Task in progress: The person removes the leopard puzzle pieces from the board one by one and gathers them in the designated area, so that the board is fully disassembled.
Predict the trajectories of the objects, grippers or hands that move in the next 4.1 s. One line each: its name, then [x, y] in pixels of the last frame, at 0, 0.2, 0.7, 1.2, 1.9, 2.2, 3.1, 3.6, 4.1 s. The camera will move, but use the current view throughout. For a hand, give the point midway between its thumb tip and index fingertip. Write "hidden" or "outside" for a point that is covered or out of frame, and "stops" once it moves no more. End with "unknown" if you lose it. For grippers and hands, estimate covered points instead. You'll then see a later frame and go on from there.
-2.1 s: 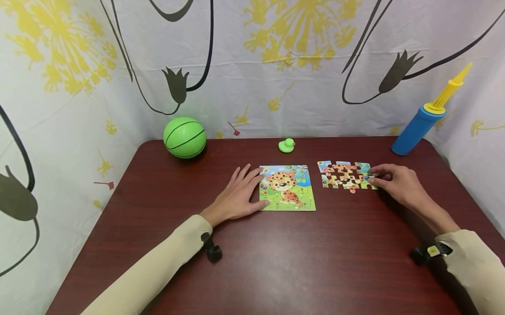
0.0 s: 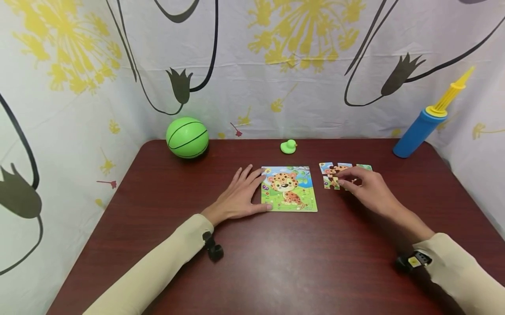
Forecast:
right hand: [342, 179] [334, 183] [317, 189] [300, 195] [285, 201] [284, 202] [282, 200] stops

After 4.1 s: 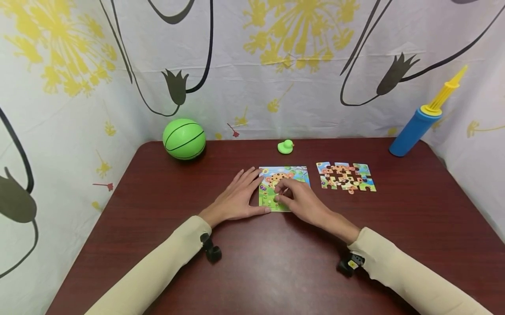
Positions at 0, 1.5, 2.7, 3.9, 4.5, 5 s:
green grass corner puzzle piece: [269, 199] [313, 187] [332, 194] stops
right hand: [279, 196] [324, 183] [343, 189] stops

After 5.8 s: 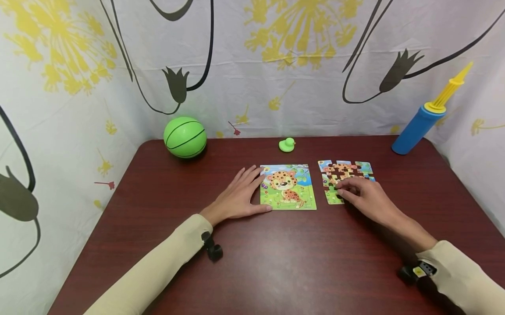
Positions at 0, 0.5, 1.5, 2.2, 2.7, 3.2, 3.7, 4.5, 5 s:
right hand: [341, 190] [333, 188] [308, 187] [293, 186] [294, 190] [294, 197] stops

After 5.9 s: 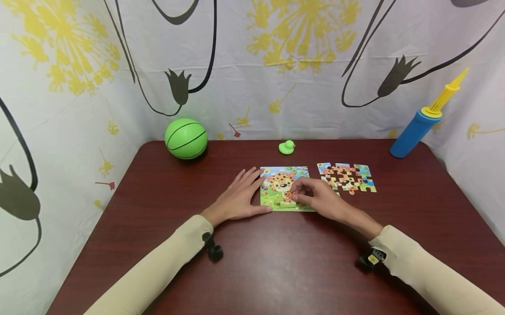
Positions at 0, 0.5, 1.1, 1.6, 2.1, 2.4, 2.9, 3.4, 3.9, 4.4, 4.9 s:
leopard body puzzle piece: [288, 199] [295, 199] [308, 195] [319, 193] [331, 190] [339, 190] [350, 195] [355, 197] stops
right hand: [296, 196] [303, 194] [318, 190] [329, 188] [342, 186] [350, 185] [360, 190] [365, 191] [365, 192] stops

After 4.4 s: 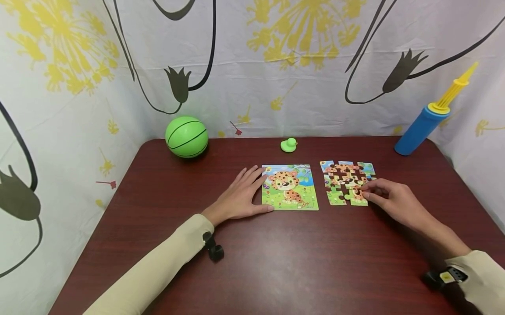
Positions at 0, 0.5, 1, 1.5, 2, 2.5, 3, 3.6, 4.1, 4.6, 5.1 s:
right hand: [367, 193] [367, 194] [367, 195] [366, 195] [366, 195] [364, 191] [354, 191] [338, 191] [325, 195] [316, 198] [315, 199]

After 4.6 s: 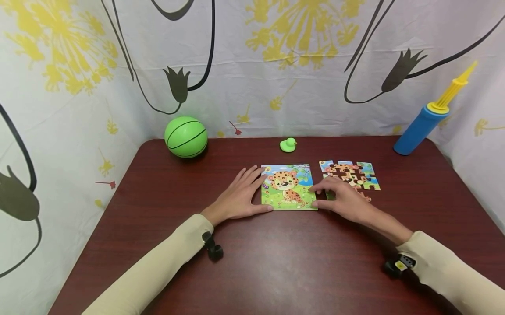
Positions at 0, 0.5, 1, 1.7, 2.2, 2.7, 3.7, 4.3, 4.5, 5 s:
green corner puzzle piece with leopard tail: [308, 201] [308, 201] [308, 201] [307, 201] [307, 199] [307, 198] [309, 197] [321, 190] [327, 188] [338, 187]
right hand: [315, 198] [314, 199] [314, 198] [314, 200] [314, 196] [314, 195] [318, 193] [332, 187] [337, 186] [349, 184]

